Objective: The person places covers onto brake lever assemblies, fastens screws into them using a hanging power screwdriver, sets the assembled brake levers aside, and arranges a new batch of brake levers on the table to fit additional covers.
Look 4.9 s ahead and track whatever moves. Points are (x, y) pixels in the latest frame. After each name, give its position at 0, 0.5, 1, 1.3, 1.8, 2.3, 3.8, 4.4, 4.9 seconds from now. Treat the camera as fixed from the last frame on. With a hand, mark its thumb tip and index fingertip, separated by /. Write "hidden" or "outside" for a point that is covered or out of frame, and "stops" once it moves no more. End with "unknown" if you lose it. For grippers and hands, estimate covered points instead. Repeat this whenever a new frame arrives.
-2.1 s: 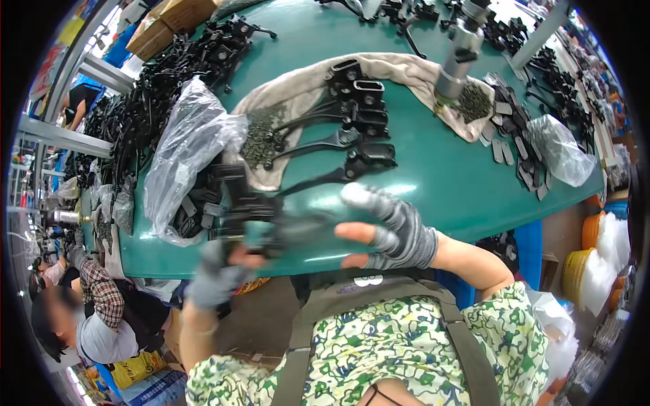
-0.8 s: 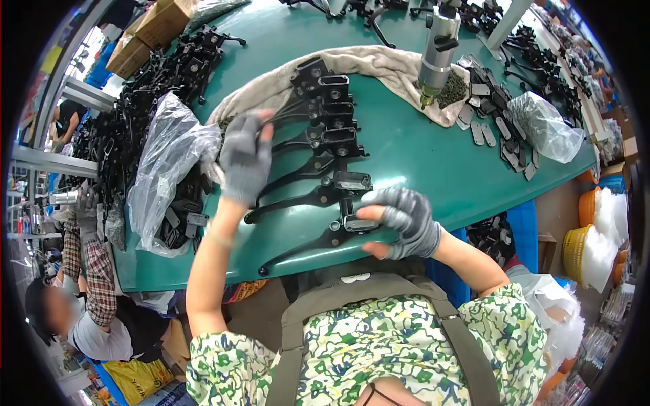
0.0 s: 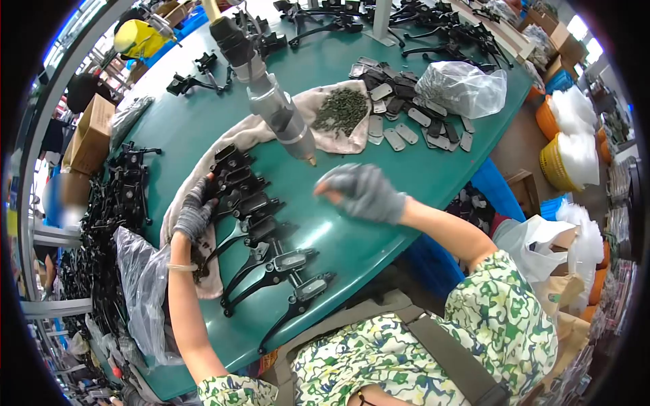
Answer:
black reservoir cover: hidden hidden (375, 179) (381, 178) (379, 188) (382, 181) (223, 143) stops
black rubber gasket: hidden hidden hidden (204, 314) (180, 314) (232, 153) hidden hidden hidden
left hand: (214, 203)/(210, 174) (209, 299)/(202, 289) (185, 315)/(176, 318) (208, 327)/(201, 316) (192, 315)/(185, 312) (221, 154)/(220, 149) (190, 268)/(184, 262) (178, 301)/(171, 296) (183, 312)/(182, 305)
right hand: (333, 196)/(320, 174) (403, 140)/(399, 133) (378, 199)/(372, 169) (391, 203)/(385, 162) (386, 199)/(379, 178) (390, 189)/(388, 172) (382, 135)/(376, 123) (377, 172)/(375, 162) (379, 183)/(375, 159)

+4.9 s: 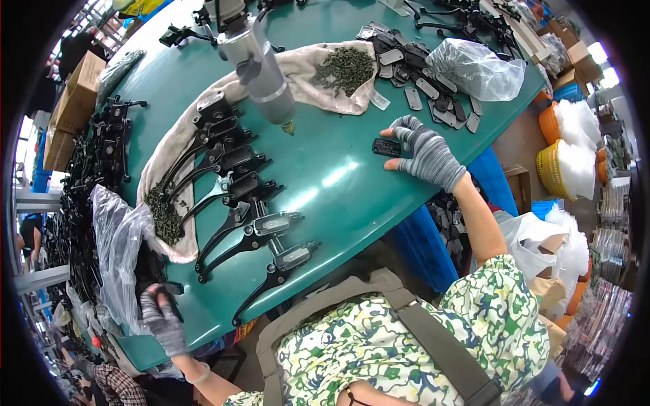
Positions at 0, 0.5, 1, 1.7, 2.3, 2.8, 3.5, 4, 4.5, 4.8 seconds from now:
black reservoir cover: (386, 148) (388, 146) (388, 146) (388, 146) (388, 152) (388, 152) (388, 152) (388, 152) (395, 154) (405, 154)
black rubber gasket: (173, 289) (188, 293) (188, 293) (189, 294) (188, 292) (187, 291) hidden hidden (189, 297) (189, 297)
beige towel holding screws: (227, 87) (238, 81) (239, 81) (232, 82) (237, 82) (237, 82) (224, 87) (227, 92) stops
left hand: (160, 294)/(159, 286) (182, 300)/(181, 292) (182, 300)/(180, 292) (184, 299)/(182, 290) (193, 302)/(186, 299) (193, 301)/(188, 298) (312, 227)/(304, 218) (260, 240)/(254, 235) (165, 300)/(162, 295) (177, 295)/(169, 283)
right hand: (389, 163)/(387, 135) (381, 102)/(371, 93) (369, 98)/(365, 87) (371, 90)/(365, 79) (389, 167)/(386, 137) (366, 84)/(370, 77) (366, 92)/(362, 78) (386, 106)/(382, 97) (400, 173)/(391, 143) (411, 170)/(401, 134)

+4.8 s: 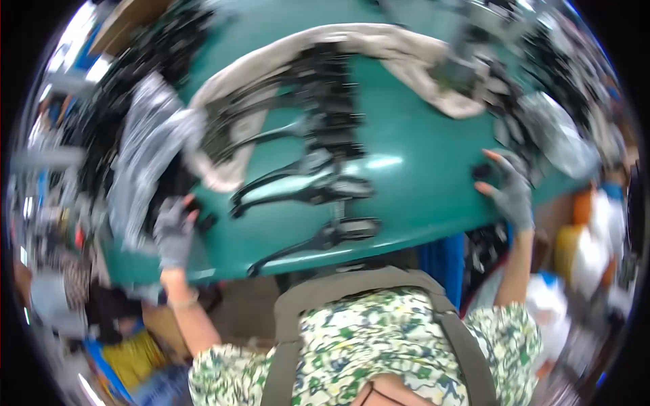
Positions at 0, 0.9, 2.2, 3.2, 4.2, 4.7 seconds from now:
black reservoir cover: (482, 172) (457, 170) hidden (325, 62) stops
black reservoir cover: hidden hidden hidden (454, 170) (329, 96) hidden
black rubber gasket: (206, 222) (340, 67) hidden hidden hidden hidden
black rubber gasket: hidden hidden hidden (209, 216) (313, 89) hidden
left hand: (193, 216)/(191, 199) (334, 78)/(340, 62) (312, 82)/(308, 69) (209, 226)/(203, 221) (320, 112)/(324, 75) (323, 108)/(327, 90)
right hand: (481, 188)/(487, 152) (455, 181)/(464, 163) (508, 128)/(512, 121) (462, 190)/(466, 162) (336, 113)/(340, 93) (392, 115)/(390, 100)

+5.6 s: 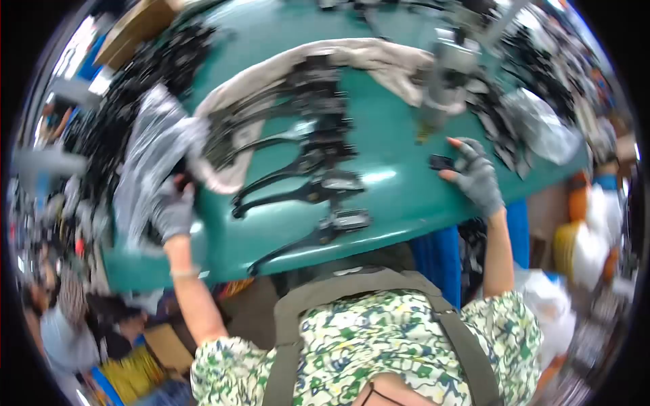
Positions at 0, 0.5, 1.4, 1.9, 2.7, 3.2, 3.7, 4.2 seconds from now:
black reservoir cover: (442, 162) (434, 166) (388, 143) (331, 138) (328, 132) stops
black reservoir cover: hidden hidden hidden hidden (429, 169) (423, 168) (423, 183) (334, 179)
black rubber gasket: hidden (210, 212) (333, 138) hidden hidden hidden hidden hidden
black rubber gasket: hidden hidden hidden hidden hidden (194, 218) (343, 179) hidden
left hand: (187, 185)/(179, 179) (211, 222)/(206, 205) (324, 153)/(327, 139) (323, 157)/(322, 139) (190, 225)/(184, 221) (204, 222)/(197, 217) (331, 192)/(335, 181) (324, 188)/(332, 161)
right hand: (443, 174)/(450, 142) (442, 180)/(444, 151) (398, 157)/(397, 134) (372, 157)/(367, 145) (427, 174)/(428, 159) (426, 188)/(429, 159) (423, 192)/(428, 174) (334, 195)/(336, 169)

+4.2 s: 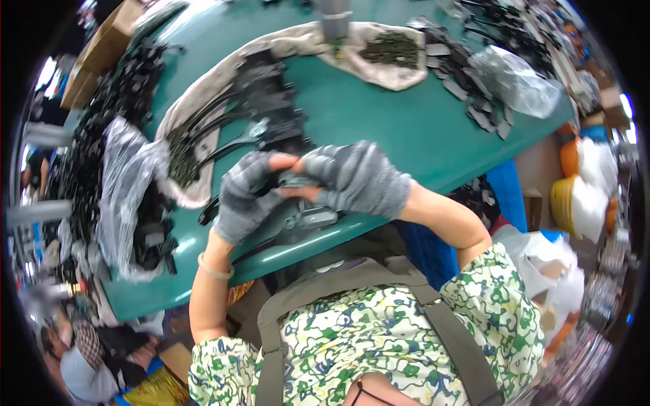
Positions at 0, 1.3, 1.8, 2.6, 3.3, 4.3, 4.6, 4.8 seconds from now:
black reservoir cover: hidden (418, 135) (414, 138) (409, 163) (320, 220) stops
black rubber gasket: hidden hidden (190, 243) (329, 215) hidden hidden hidden hidden
left hand: (289, 190)/(291, 161) (169, 241)/(163, 231) (187, 247)/(182, 237) (320, 230)/(321, 217) (250, 213)/(238, 191) (175, 138)/(175, 140) (176, 116)/(173, 117) (198, 90)/(196, 92)
right hand: (296, 198)/(295, 170) (423, 143)/(424, 118) (418, 153)/(419, 127) (413, 177)/(410, 154) (385, 122)/(378, 117) (370, 26)/(370, 30) (371, 40)/(366, 37) (373, 48)/(372, 42)

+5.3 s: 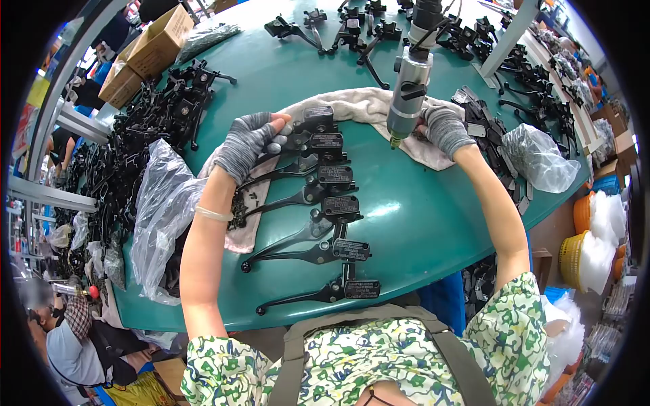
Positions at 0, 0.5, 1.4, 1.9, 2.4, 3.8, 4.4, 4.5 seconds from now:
left hand: (283, 120)/(287, 118) (295, 108)/(301, 108) (305, 109)/(307, 111) (303, 109)/(305, 114) (213, 203)/(215, 198) (299, 139)/(299, 141) (314, 138)/(313, 133) (314, 137)/(314, 134)
right hand: (420, 125)/(424, 120) (425, 111)/(425, 105) (337, 115)/(310, 103) (325, 105)/(319, 107) (426, 131)/(426, 125) (332, 134)/(333, 136) stops

